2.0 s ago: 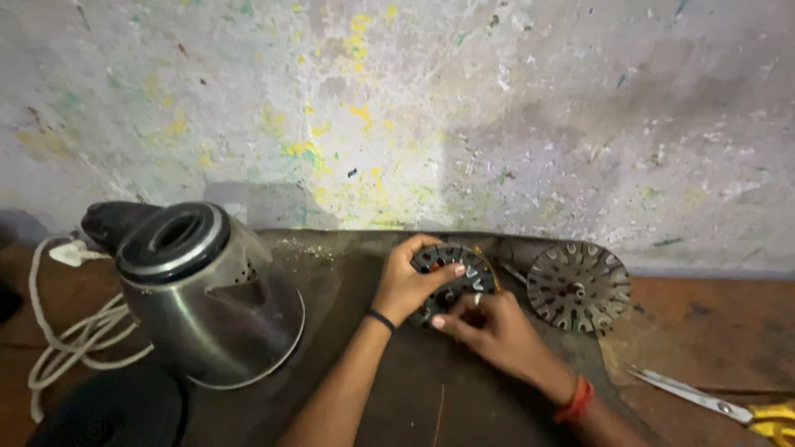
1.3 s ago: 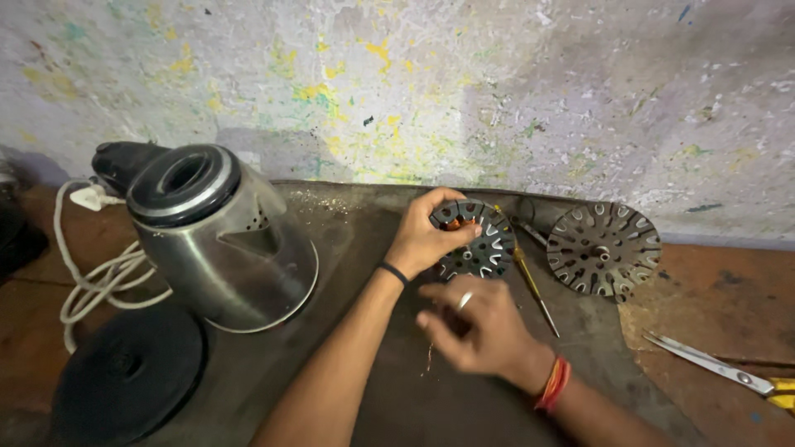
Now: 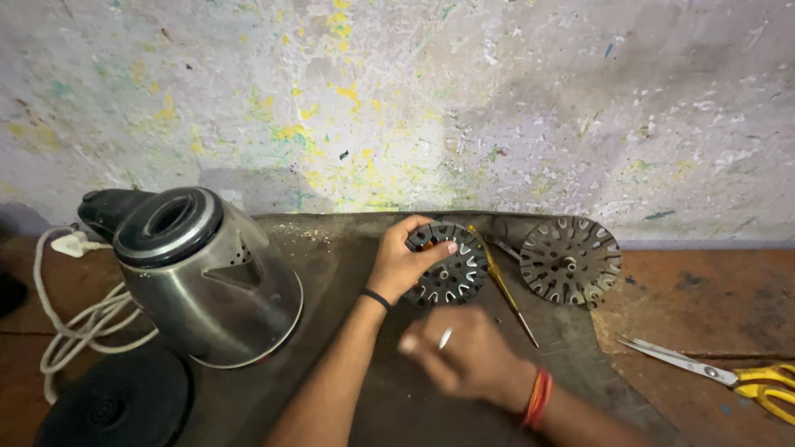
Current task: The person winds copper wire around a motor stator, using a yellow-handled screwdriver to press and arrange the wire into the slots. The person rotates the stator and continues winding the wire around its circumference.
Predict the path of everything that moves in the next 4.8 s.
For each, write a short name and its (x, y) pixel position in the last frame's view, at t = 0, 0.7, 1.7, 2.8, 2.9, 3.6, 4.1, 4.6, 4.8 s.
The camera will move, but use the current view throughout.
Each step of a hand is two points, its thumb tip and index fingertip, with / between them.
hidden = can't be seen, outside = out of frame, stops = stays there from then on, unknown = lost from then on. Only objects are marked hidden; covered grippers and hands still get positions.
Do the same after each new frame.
black motor stator with copper windings: (445, 264) (450, 269) (451, 272) (455, 278) (458, 278) (472, 285) (472, 285) (474, 288) (479, 292)
thin copper wire strand: hidden hidden hidden (514, 279) (511, 292) (509, 299) (506, 310) (509, 316) (510, 315)
left hand: (453, 247)/(443, 232) (456, 251)/(444, 238) (459, 250)/(447, 245) (466, 265)/(465, 250) (471, 267)/(475, 247) (496, 288)/(495, 256) (479, 273)/(473, 251) (470, 282)/(483, 261) (476, 289)/(487, 267)
right hand: (409, 350)/(418, 344) (407, 376)/(446, 368) (496, 438)/(475, 423) (501, 241)/(504, 233) (498, 241)/(500, 234) (492, 237)/(492, 235) (489, 241)/(488, 237) (489, 241)/(495, 239) (490, 237)/(496, 237)

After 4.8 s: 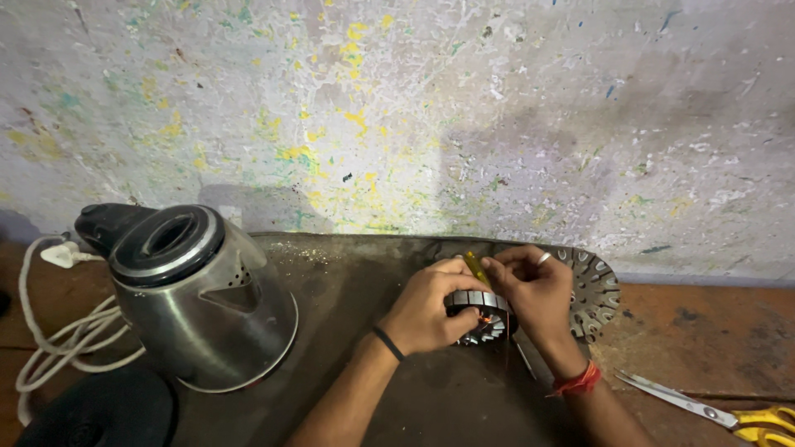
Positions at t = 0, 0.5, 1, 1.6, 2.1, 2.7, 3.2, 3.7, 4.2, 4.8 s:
black motor stator with copper windings: (477, 318) (462, 313) (450, 300) (443, 295) (443, 295) (449, 293) (446, 298) stops
thin copper wire strand: (507, 341) (480, 366) (471, 377) (483, 411) (480, 434) hidden hidden hidden hidden hidden
left hand: (473, 315)/(484, 293) (459, 307)/(472, 291) (446, 278)/(450, 279) (440, 277)/(443, 279) (434, 273)/(433, 258) (451, 272)/(447, 258) (451, 274)/(445, 258) (439, 261)/(444, 256) (449, 275)/(441, 263) (453, 285)/(441, 260)
right hand: (488, 262)/(493, 262) (481, 290)/(484, 290) (495, 267)/(510, 299) (439, 347)/(439, 347) (424, 379)/(424, 376) (429, 366)/(432, 362) (410, 421)/(421, 414) (452, 382)/(482, 388) (432, 346)/(430, 339) (399, 417)/(387, 401)

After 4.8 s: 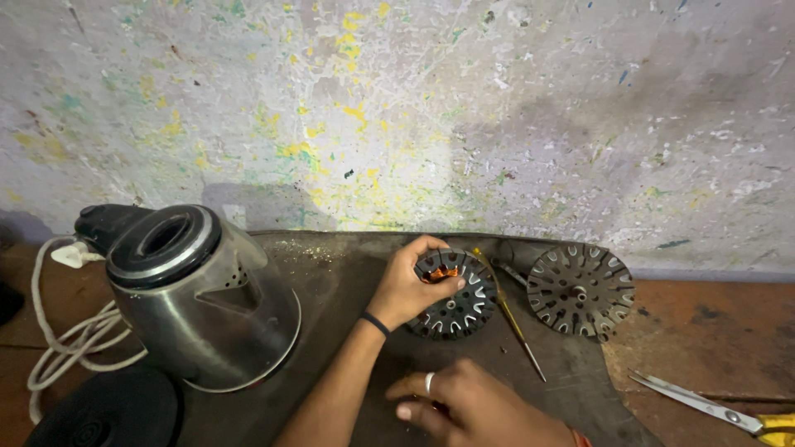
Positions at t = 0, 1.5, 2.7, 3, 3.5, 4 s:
black motor stator with copper windings: (451, 294) (469, 309) (468, 308) (454, 297) stops
thin copper wire strand: hidden (499, 348) (487, 370) (472, 383) (470, 393) hidden
left hand: (461, 284)/(449, 258) (470, 312)/(494, 258) (460, 288)/(469, 284) (433, 262)/(442, 267) (454, 267)/(458, 267) (456, 273)/(456, 257)
right hand: (405, 419)/(392, 402) (494, 275)/(497, 279) (512, 265)/(510, 265) (495, 279)/(494, 282) (454, 327)/(457, 334) unknown

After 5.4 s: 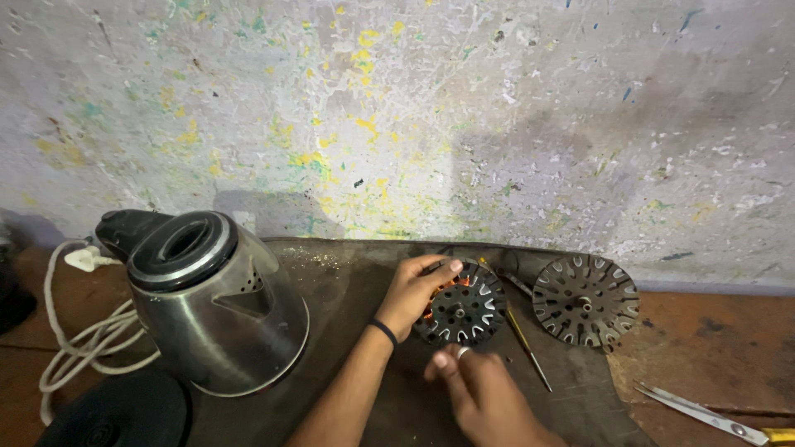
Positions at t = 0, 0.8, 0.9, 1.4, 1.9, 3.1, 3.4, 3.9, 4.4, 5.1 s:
yellow-handled screwdriver: (514, 323) (514, 323) (517, 319) (597, 215) (595, 268) (606, 281) (588, 292) (575, 291) (583, 284) (517, 367)
left hand: (457, 264)/(462, 271) (445, 265)/(454, 266) (445, 264)/(455, 268) (441, 261)/(458, 264) (449, 267)/(461, 267) (461, 283)/(453, 270) (456, 285)/(450, 270) (457, 286)/(450, 271) (460, 284)/(453, 270) (463, 286)/(456, 275)
right hand: (443, 356)/(436, 376) (524, 331)/(539, 329) (522, 341)/(538, 337) (563, 269)/(559, 267) (522, 280)/(525, 271) (534, 277)/(538, 272) (510, 289)/(518, 279) (502, 286)/(508, 278) (507, 281)/(498, 281) (478, 304)/(487, 302)

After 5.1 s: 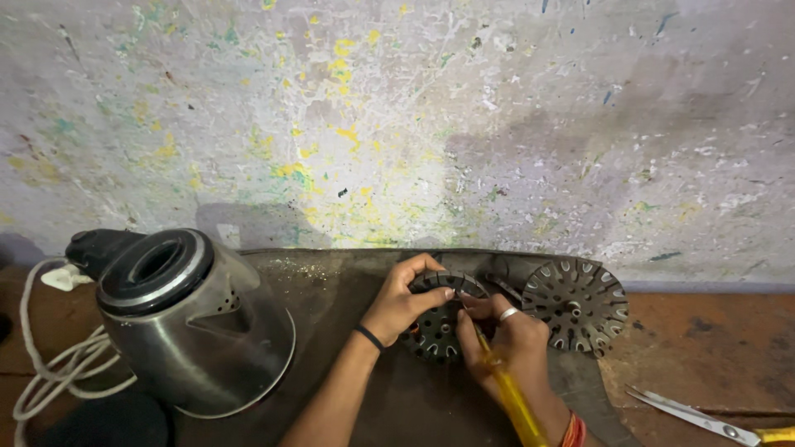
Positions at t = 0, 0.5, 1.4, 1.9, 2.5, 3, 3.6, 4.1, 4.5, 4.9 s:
yellow-handled screwdriver: (501, 375) (494, 375) (495, 376) (578, 361) (565, 338) (559, 320) (583, 319) (578, 318) (569, 346) (578, 329)
left hand: (450, 293)/(442, 283) (450, 294)/(443, 282) (448, 295)/(441, 283) (434, 294)/(459, 281) (440, 279)/(455, 270) stops
right hand: (463, 312)/(472, 310) (460, 312)/(468, 312) (457, 315)/(464, 312) (499, 306)/(498, 306) (492, 298)/(494, 298) (494, 288)/(495, 291) (523, 286)/(527, 283) (517, 291)/(507, 291) (506, 298)/(490, 304) (507, 297)/(498, 297)

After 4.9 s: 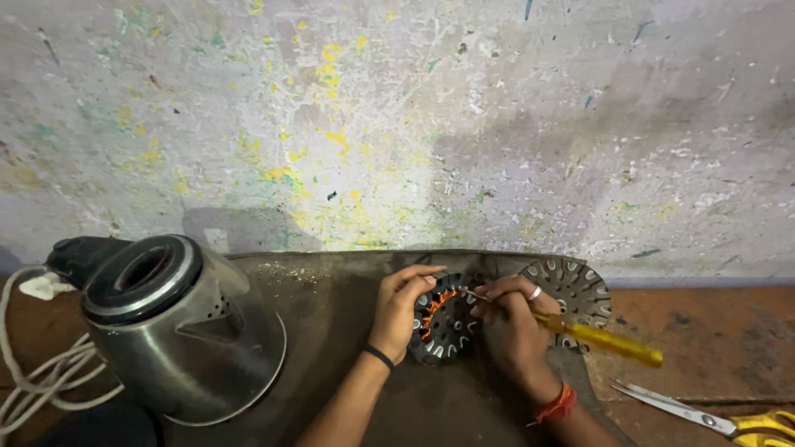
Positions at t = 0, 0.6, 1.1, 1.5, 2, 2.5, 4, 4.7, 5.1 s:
yellow-handled screwdriver: (566, 327) (559, 346) (556, 337) (503, 323) (571, 301) (555, 290) (581, 291) (565, 296) (564, 292)
left hand: (430, 280)/(444, 272) (429, 282)/(443, 272) (419, 286)/(429, 292) (422, 279)/(421, 295) (425, 284)/(428, 295) (426, 289)/(434, 300) (449, 299)/(450, 294) stops
right hand: (496, 297)/(488, 297) (486, 304)/(484, 308) (507, 281)/(492, 282) (475, 275)/(470, 257) (486, 291)/(474, 289) (475, 294)/(462, 299) (499, 287)/(487, 289) (479, 292)/(480, 293) (479, 291)/(478, 295)

